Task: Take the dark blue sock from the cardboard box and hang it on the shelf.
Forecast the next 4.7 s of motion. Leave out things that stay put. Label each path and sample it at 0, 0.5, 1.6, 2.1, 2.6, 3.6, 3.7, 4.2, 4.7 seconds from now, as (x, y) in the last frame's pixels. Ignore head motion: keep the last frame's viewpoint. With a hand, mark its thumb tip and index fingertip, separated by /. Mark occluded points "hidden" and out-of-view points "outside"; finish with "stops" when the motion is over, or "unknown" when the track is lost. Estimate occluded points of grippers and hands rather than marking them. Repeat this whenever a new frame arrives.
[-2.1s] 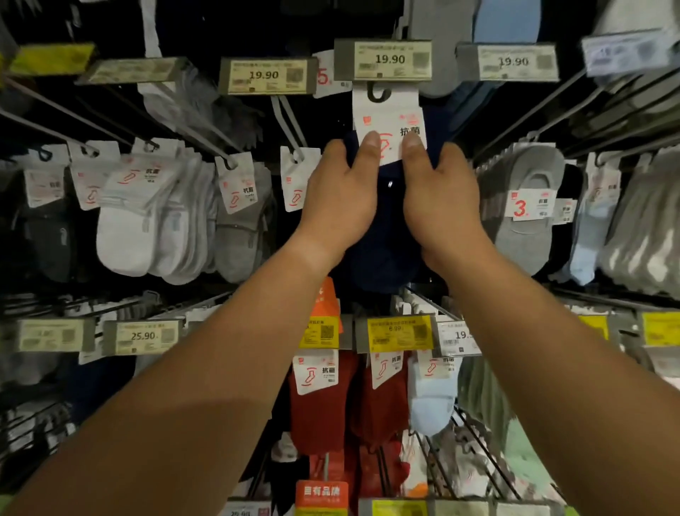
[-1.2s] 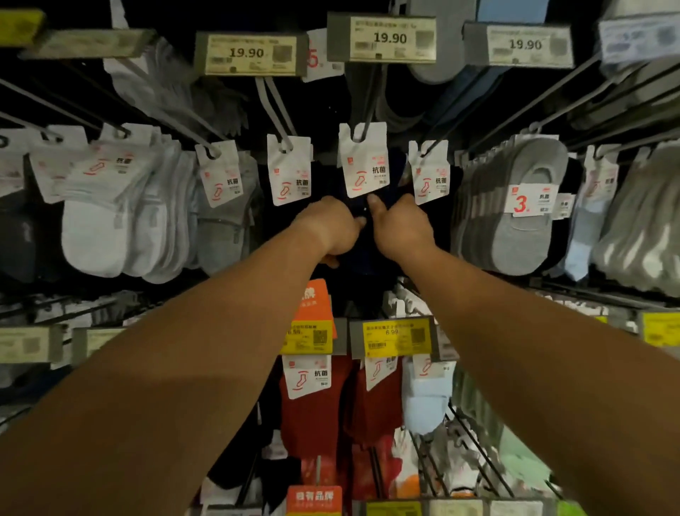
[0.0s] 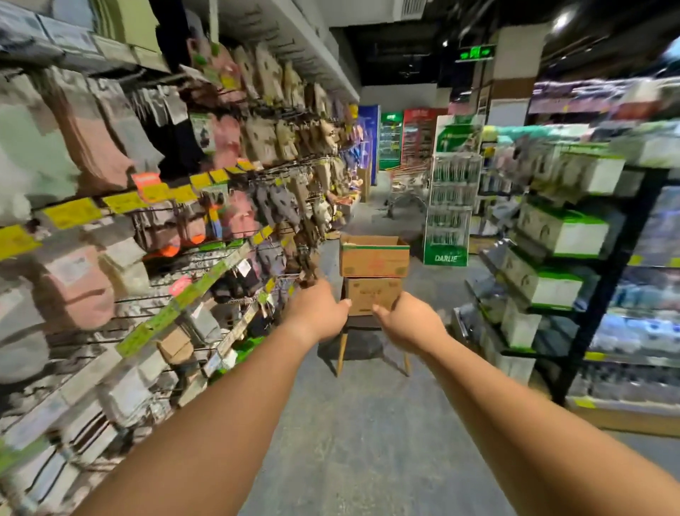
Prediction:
dark blue sock pair: hidden hidden (353, 247) (353, 247) (351, 249) (354, 218) (352, 215) (320, 221) (312, 256)
left hand: (347, 299)/(325, 296) (349, 233)/(336, 237) (356, 213)/(351, 217) (350, 239)/(347, 244) (350, 243)/(348, 247) (353, 216)/(351, 217) (350, 213)/(349, 214) (312, 217)/(311, 224) (304, 249)/(299, 258)
right hand: (367, 304)/(383, 308) (363, 236)/(377, 242) (363, 217)/(370, 222) (357, 237)/(359, 241) (348, 251)/(350, 255) (353, 214)/(355, 216) (351, 210)/(352, 213) (313, 212)/(313, 216) (301, 244)/(292, 250)

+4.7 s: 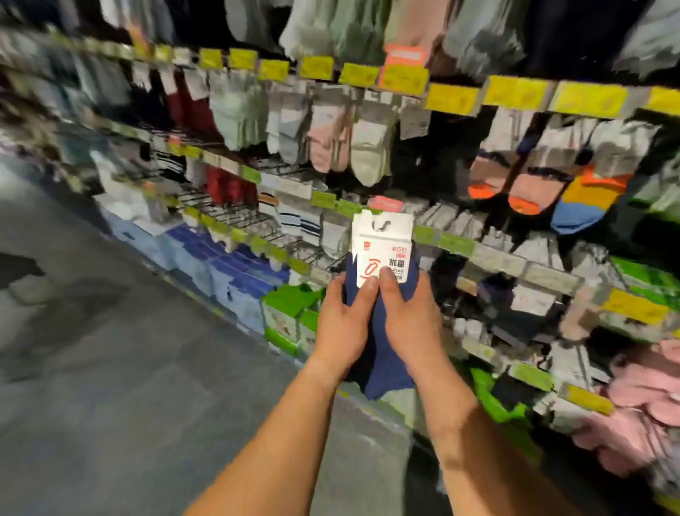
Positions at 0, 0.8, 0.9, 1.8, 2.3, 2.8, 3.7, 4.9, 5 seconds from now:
dark blue sock pair: (379, 309) (121, 180) (104, 170) (70, 120) (85, 77) (89, 70) (104, 13) outside outside
dark blue sock pair: hidden hidden hidden hidden hidden hidden (115, 27) (127, 21) (129, 20)
left hand: (382, 281)/(372, 284) (107, 151)/(114, 162) (85, 142)/(93, 152) (65, 101)/(78, 110) (92, 65)/(107, 68) (99, 58)/(114, 60) (105, 5)/(113, 5) outside outside
right hand: (390, 271)/(399, 273) (116, 145)/(142, 153) (92, 135)/(115, 142) (72, 100)/(92, 104) (93, 62)/(107, 64) (100, 60)/(114, 68) outside outside outside

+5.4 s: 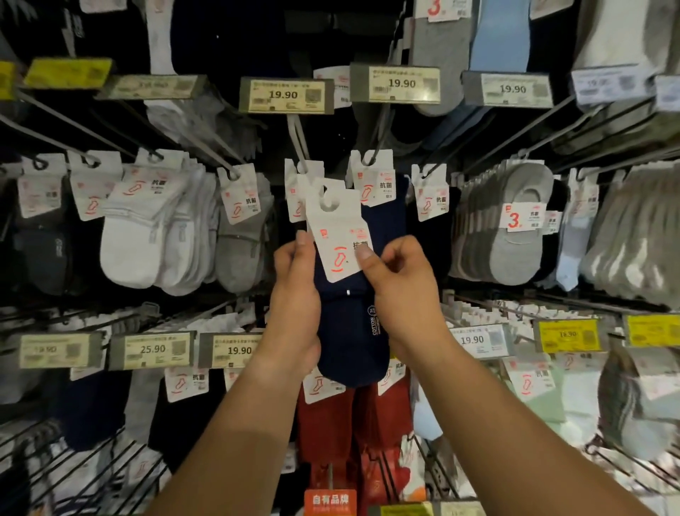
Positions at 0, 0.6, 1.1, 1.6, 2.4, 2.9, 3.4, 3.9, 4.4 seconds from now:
dark blue sock pair: (348, 293) (359, 299) (398, 209) (383, 223) hidden hidden hidden hidden hidden
dark blue sock pair: hidden (311, 256) (322, 261) (321, 267) (401, 208) (379, 221) (384, 227) hidden hidden
left hand: (308, 230)/(319, 240) (316, 243)/(316, 231) (305, 239)/(304, 228) (301, 242)/(301, 231) (386, 164)/(386, 170) (374, 187)/(356, 204) (388, 242)/(353, 217) outside unknown
right hand: (358, 243)/(380, 258) (366, 255)/(374, 249) (406, 153)/(413, 155) (377, 170)/(397, 180) (418, 156)/(407, 167) (391, 176)/(391, 198) (405, 233)/(432, 245) outside unknown

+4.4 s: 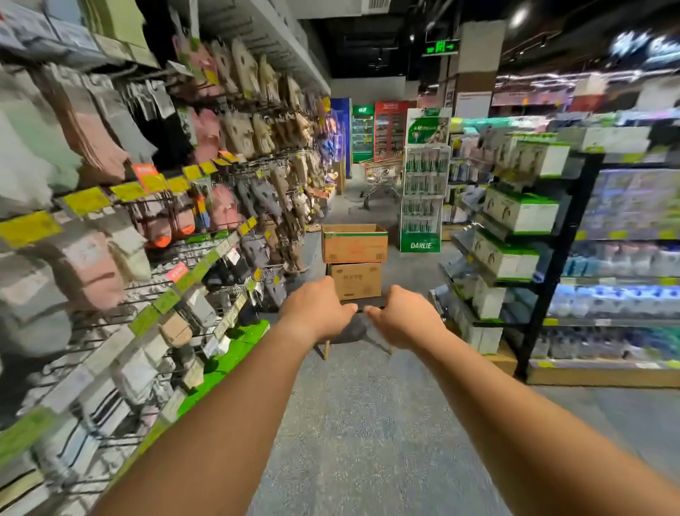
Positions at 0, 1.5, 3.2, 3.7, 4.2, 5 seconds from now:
dark blue sock pair: hidden (338, 208) (332, 243) (336, 219) (309, 203) (265, 247)
left hand: (357, 303)/(334, 296) (342, 217)/(336, 221) (330, 239)/(329, 243) (331, 220)/(325, 222) (307, 198)/(304, 200) (255, 242)/(249, 248)
right hand: (365, 305)/(385, 304) (348, 222)/(354, 226) (330, 250)/(332, 257) (335, 224)/(333, 222) (308, 195)/(306, 198) (253, 239)/(253, 244)

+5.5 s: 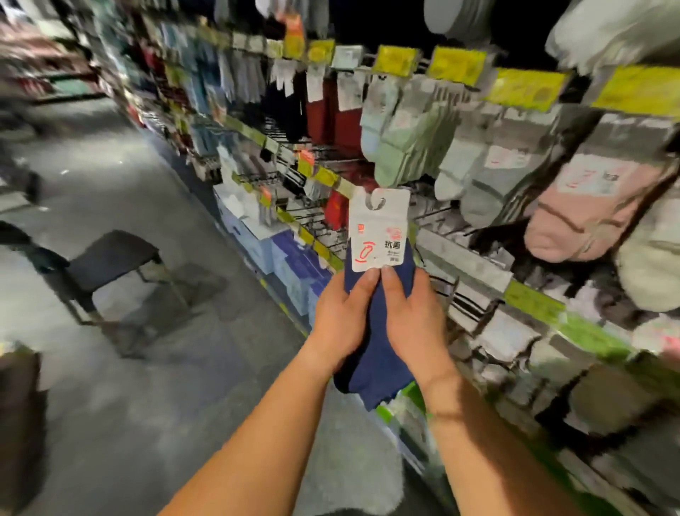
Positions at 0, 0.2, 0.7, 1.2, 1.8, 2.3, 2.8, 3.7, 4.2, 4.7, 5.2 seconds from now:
dark blue sock pair: (376, 303) (319, 253) (273, 159) (275, 87) (272, 62) (279, 34) outside outside outside hidden hidden
dark blue sock pair: hidden hidden hidden hidden hidden (291, 51) (295, 52) (290, 42) (308, 9) outside outside
dark blue sock pair: hidden hidden hidden hidden hidden hidden hidden (267, 11) (280, 32) (278, 33) (280, 26)
left hand: (377, 272)/(384, 264) (322, 228)/(330, 224) (276, 141)/(281, 139) (274, 62)/(289, 63) (270, 31)/(291, 38) (278, 19)/(290, 13) (281, 11)/(291, 9) (281, 9)/(287, 6) (281, 2)/(290, 5) (279, 5)/(285, 5) outside/(289, 0)
right hand: (389, 268)/(395, 280) (334, 226)/(343, 237) (283, 143)/(294, 152) (282, 64)/(297, 72) (284, 39)/(281, 44) outside outside outside outside outside outside

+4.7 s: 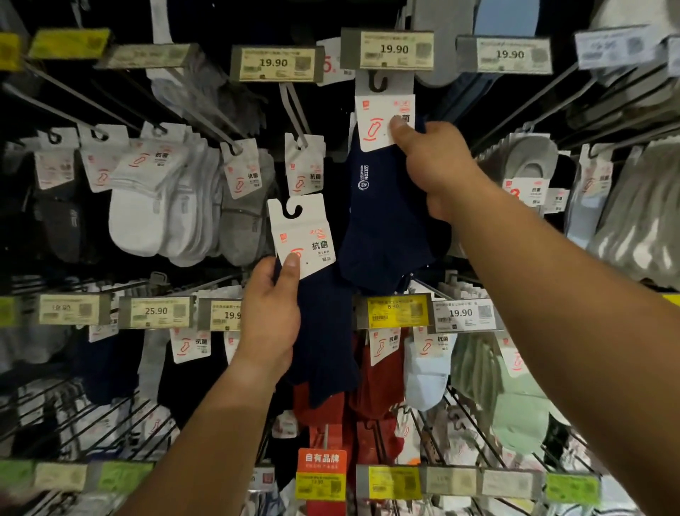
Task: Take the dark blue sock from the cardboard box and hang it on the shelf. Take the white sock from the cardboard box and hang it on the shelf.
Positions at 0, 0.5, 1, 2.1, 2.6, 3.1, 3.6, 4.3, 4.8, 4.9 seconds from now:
dark blue sock pair: (386, 186) (380, 203) hidden hidden hidden hidden hidden hidden hidden hidden
dark blue sock pair: (316, 300) (322, 290) (385, 203) (374, 205) (374, 214) (376, 214) (379, 203) (390, 203) hidden hidden
left hand: (293, 254)/(304, 253) (301, 244)/(312, 245) (365, 138)/(377, 164) (349, 163)/(382, 179) (339, 163)/(363, 173) (347, 163)/(365, 177) (348, 162)/(376, 179) (552, 193)/(530, 203) unknown
right hand: (393, 118)/(386, 134) (395, 151)/(415, 162) (405, 130)/(402, 150) (416, 157)/(385, 179) (398, 153)/(374, 173) (397, 161)/(376, 179) (434, 155)/(393, 182) (623, 228)/(608, 263) unknown

